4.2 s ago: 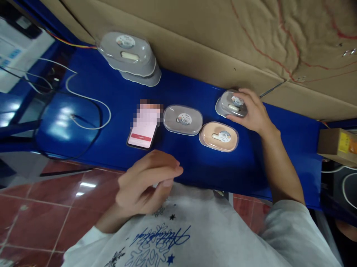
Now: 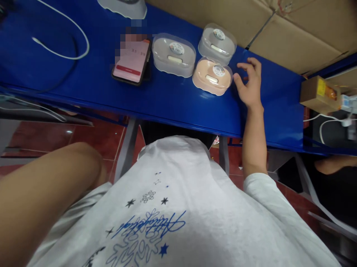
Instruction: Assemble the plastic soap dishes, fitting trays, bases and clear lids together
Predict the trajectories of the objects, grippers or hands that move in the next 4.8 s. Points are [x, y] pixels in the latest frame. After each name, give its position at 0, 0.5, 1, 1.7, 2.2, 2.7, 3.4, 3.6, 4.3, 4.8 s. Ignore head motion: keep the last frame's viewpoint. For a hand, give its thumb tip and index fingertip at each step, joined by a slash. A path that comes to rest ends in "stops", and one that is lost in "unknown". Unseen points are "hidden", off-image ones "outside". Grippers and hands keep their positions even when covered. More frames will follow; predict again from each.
clear lid with sticker: [174, 53] [174, 53] [174, 53] [174, 53] [174, 53] [174, 53] [188, 67] [188, 66] [183, 80] [177, 84]
gray slotted tray: [173, 57] [173, 57] [173, 57] [173, 57] [173, 57] [173, 57] [188, 74] [187, 72] [183, 87] [177, 90]
right hand: [235, 75]/[236, 64] [235, 76]/[237, 64] [231, 79]/[234, 63] [196, 93]/[177, 85] [186, 98]/[190, 114] [204, 91]/[191, 91] [199, 85]/[204, 61] [195, 89]/[203, 60] [189, 106]/[187, 81] [187, 110]/[183, 86]

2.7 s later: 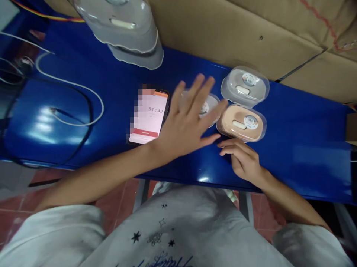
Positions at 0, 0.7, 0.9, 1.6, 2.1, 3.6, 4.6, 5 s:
clear lid with sticker: [204, 106] [216, 133] [217, 133] [209, 143] [203, 152] [211, 149] [202, 93] [205, 98]
gray slotted tray: [203, 108] [215, 136] [215, 137] [207, 147] [202, 155] [207, 154] [204, 129] [204, 129]
cream soap dish base: hidden hidden hidden hidden [199, 156] [200, 170] [198, 170] [194, 170]
left hand: [216, 135]/[226, 108] [220, 157]/[222, 117] [220, 155]/[223, 116] [206, 164]/[224, 125] [198, 173]/[199, 136] [192, 174]/[195, 160] [197, 191]/[203, 180] [180, 189]/[183, 178]
right hand: [233, 152]/[219, 156] [230, 152]/[240, 134] [223, 154]/[238, 133] [213, 168]/[213, 143] [211, 172]/[209, 154] [216, 169]/[211, 142] [204, 110]/[200, 92] [198, 194]/[188, 168]

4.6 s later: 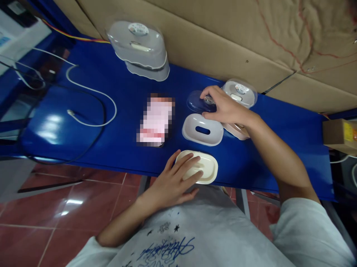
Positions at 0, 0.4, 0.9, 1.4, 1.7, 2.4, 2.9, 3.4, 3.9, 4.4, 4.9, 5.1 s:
clear lid with sticker: [201, 101] [203, 105] [203, 105] [203, 105] [203, 105] [203, 105] [203, 105] [201, 104] [202, 145] [197, 154] [197, 151] [197, 107]
gray slotted tray: [202, 130] [202, 130] [202, 130] [203, 135] [195, 157] [197, 151] [195, 151] [195, 152] [196, 151] [196, 155] [196, 153] [195, 110]
cream soap dish base: [198, 167] [195, 166] [186, 171] [188, 165] [185, 170] [192, 164] [196, 153] [196, 153] [196, 152] [197, 156] [198, 153] [197, 113]
left hand: [196, 187]/[202, 175] [182, 184]/[186, 171] [165, 183]/[187, 174] [175, 164]/[186, 154] [168, 159]/[193, 149] [172, 147]/[198, 140] [175, 149]/[196, 142] [176, 148]/[190, 138] [174, 145]/[195, 138] [179, 149]/[198, 144] [178, 153]/[199, 142] [185, 154]/[195, 139]
right hand: [203, 115]/[199, 100] [198, 187]/[189, 163] [194, 193]/[187, 187] [209, 154]/[200, 142] [203, 179]/[193, 169] [206, 172]/[197, 162] [202, 171]/[190, 161] [203, 126]/[196, 106] [201, 164]/[192, 134] [198, 172]/[192, 148] [202, 166]/[194, 147] [196, 130]/[191, 99]

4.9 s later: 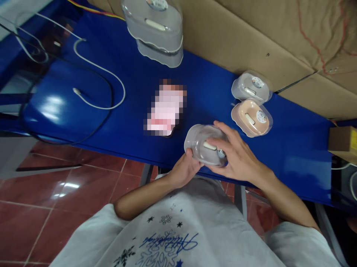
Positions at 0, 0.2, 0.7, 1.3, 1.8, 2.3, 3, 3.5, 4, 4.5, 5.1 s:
clear lid with sticker: [208, 145] [210, 99] [210, 84] stops
gray slotted tray: [206, 146] [208, 103] [209, 87] stops
cream soap dish base: [209, 147] [209, 105] [208, 88] stops
clear lid with sticker: [254, 118] [254, 118] [247, 114] [227, 144] [243, 114] [247, 113] [247, 113] [247, 113] [247, 113] [247, 113] [240, 118]
peach slotted tray: [251, 119] [251, 119] [245, 117] [219, 146] [221, 143] [231, 144] [235, 134] [235, 134] [230, 137] [212, 143] [213, 145]
cream soap dish base: hidden hidden hidden [219, 150] [221, 144] [218, 154] [206, 154] [199, 164] [204, 152] [212, 145] [213, 147]
left hand: [190, 144]/[210, 136] [197, 146]/[205, 132] [205, 153]/[212, 142] [203, 141]/[220, 138] [210, 144]/[218, 136] [211, 148]/[219, 143] [203, 173]/[186, 141] [192, 166]/[204, 158] [199, 149]/[204, 140] [206, 147]/[215, 147] [208, 143]/[211, 134]
right hand: [210, 160]/[206, 139] [206, 123]/[206, 90] [233, 110]/[240, 81] [225, 164]/[229, 131] [237, 135]/[243, 111] [230, 156]/[229, 135] [213, 171]/[216, 147] [209, 189]/[205, 176] [223, 158]/[229, 142] [209, 169]/[211, 151] [245, 130]/[246, 115]

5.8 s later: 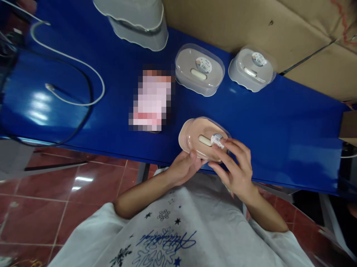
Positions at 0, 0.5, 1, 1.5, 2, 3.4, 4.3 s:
clear lid with sticker: [208, 139] [222, 131] [250, 70] stops
peach slotted tray: [204, 140] [218, 131] [247, 74] stops
cream soap dish base: [205, 141] [219, 132] [246, 77] stops
clear lid with sticker: [253, 67] [253, 67] [255, 63] [278, 114] [223, 149] [233, 103] [233, 103]
gray slotted tray: [252, 70] [252, 70] [252, 67] [275, 116] [208, 156] [218, 139] [221, 130]
cream soap dish base: hidden hidden [251, 70] [274, 118] [208, 157] [197, 160] [193, 167]
left hand: [195, 148]/[214, 132] [208, 151]/[213, 128] [209, 150]/[220, 142] [211, 153]/[222, 149] [193, 163]/[200, 147] [185, 172]/[177, 149] [165, 169]/[186, 166]
right hand: [210, 162]/[215, 146] [218, 151]/[226, 134] [259, 87]/[266, 62] [262, 130]/[287, 108] [217, 170]/[222, 141] [217, 157]/[213, 140] [198, 189]/[191, 181]

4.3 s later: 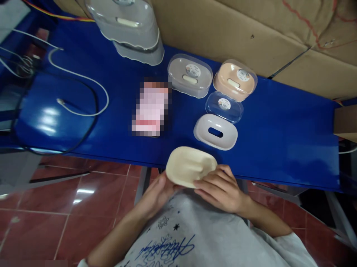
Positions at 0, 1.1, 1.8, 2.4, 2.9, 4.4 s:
clear lid with sticker: [190, 74] [190, 74] [190, 74] [190, 74] [190, 74] [197, 92]
gray slotted tray: [190, 78] [190, 78] [190, 78] [190, 78] [190, 78] [194, 145]
cream soap dish base: [190, 79] [190, 79] [190, 79] [190, 79] [190, 79] [194, 146]
clear lid with sticker: [224, 107] [224, 107] [227, 125] [203, 152] [246, 124] [260, 109]
gray slotted tray: [216, 131] [197, 154] [202, 153] [201, 153] [243, 126] [258, 112]
cream soap dish base: [191, 168] [197, 154] [202, 154] [200, 153] [244, 127] [256, 113]
left hand: [164, 171]/[185, 167] [181, 148]/[196, 145] [185, 141]/[200, 142] [182, 140]/[204, 142] [193, 148]/[208, 141] [166, 139]/[195, 131]
right hand: [198, 190]/[189, 181] [206, 174]/[192, 164] [224, 140]/[225, 119] [204, 172]/[199, 153] [241, 139]/[248, 119] [200, 119]/[197, 94]

